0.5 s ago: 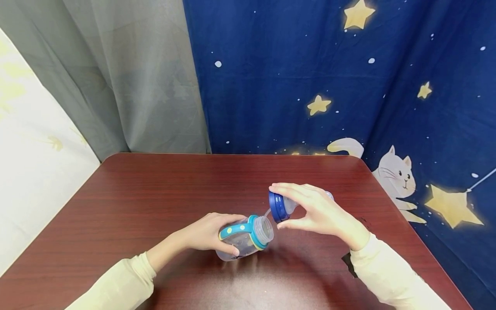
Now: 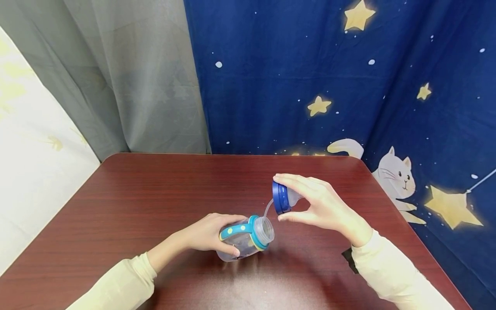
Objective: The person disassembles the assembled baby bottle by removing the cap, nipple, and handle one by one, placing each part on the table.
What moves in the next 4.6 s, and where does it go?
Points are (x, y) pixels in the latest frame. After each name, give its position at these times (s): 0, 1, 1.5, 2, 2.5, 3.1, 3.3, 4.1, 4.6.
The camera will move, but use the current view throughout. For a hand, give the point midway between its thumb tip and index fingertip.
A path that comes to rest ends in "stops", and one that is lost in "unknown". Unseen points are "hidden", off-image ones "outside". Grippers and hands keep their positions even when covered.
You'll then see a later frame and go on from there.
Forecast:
blue nipple collar with straw: (283, 197) (289, 181) (295, 175) (303, 171) (311, 169) (318, 178) (319, 181) (315, 195) (315, 205)
right hand: (274, 201) (279, 184) (285, 176) (293, 173) (302, 172) (309, 179) (310, 182) (305, 197) (306, 206)

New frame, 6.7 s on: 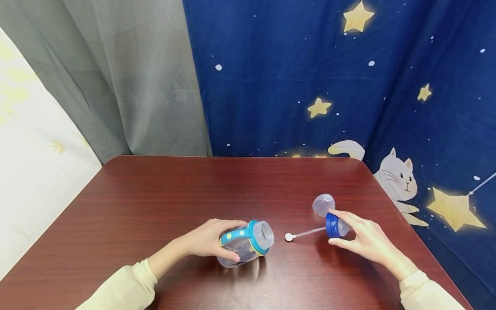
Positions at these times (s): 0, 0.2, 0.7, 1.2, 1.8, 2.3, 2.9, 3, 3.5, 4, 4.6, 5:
blue nipple collar with straw: (335, 226) (336, 227) (335, 234) (334, 238) stops
right hand: (326, 228) (328, 230) (327, 236) (326, 241) (323, 241) (323, 241) (323, 245) (324, 245) (323, 241) (320, 227) (305, 219) (293, 226)

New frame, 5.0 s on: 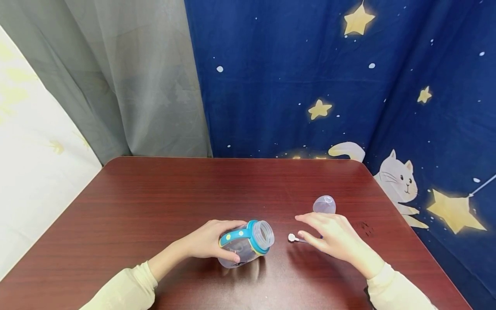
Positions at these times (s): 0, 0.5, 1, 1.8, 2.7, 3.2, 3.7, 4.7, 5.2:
turquoise and yellow bottle handle ring: (251, 235) (251, 234) (251, 232) (252, 230) (253, 230) (253, 230) (253, 231) (256, 229) (261, 224)
right hand: (293, 227) (283, 232) (271, 236) (264, 236) (264, 240) (267, 240) (267, 240) (268, 236) (273, 231)

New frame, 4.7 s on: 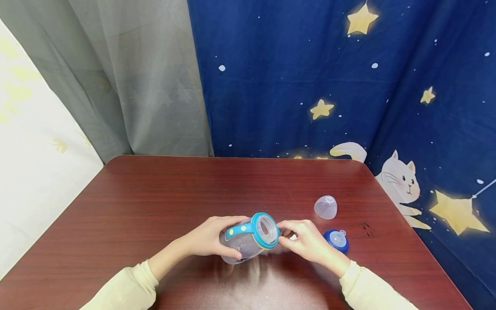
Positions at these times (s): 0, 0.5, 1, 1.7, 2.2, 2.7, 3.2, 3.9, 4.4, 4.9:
turquoise and yellow bottle handle ring: (258, 229) (263, 225) (271, 216) (277, 206) (284, 196) (290, 184) (292, 173) (285, 160) (281, 157) (278, 158)
right hand: (270, 237) (275, 231) (282, 225) (288, 216) (293, 208) (298, 199) (300, 188) (294, 177) (289, 175) (284, 175)

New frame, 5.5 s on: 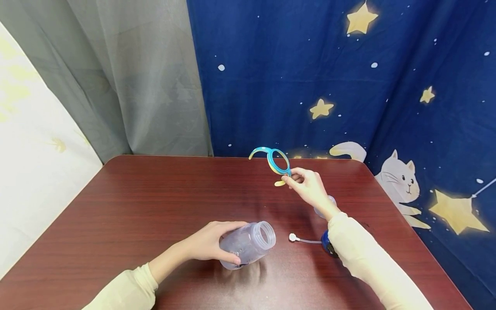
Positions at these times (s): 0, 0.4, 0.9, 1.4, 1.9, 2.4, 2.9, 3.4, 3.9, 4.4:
turquoise and yellow bottle handle ring: (274, 162) (274, 166) (274, 174) (275, 178) (277, 181) (280, 181) (283, 182) stops
right hand: (280, 178) (278, 182) (278, 189) (279, 193) (280, 196) (283, 196) (285, 196) (284, 196) (288, 190) (287, 189)

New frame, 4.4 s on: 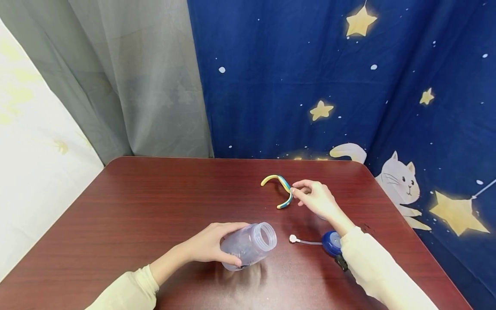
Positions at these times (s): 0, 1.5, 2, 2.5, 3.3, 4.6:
right hand: (287, 190) (285, 192) (286, 199) (286, 205) (282, 210) unknown

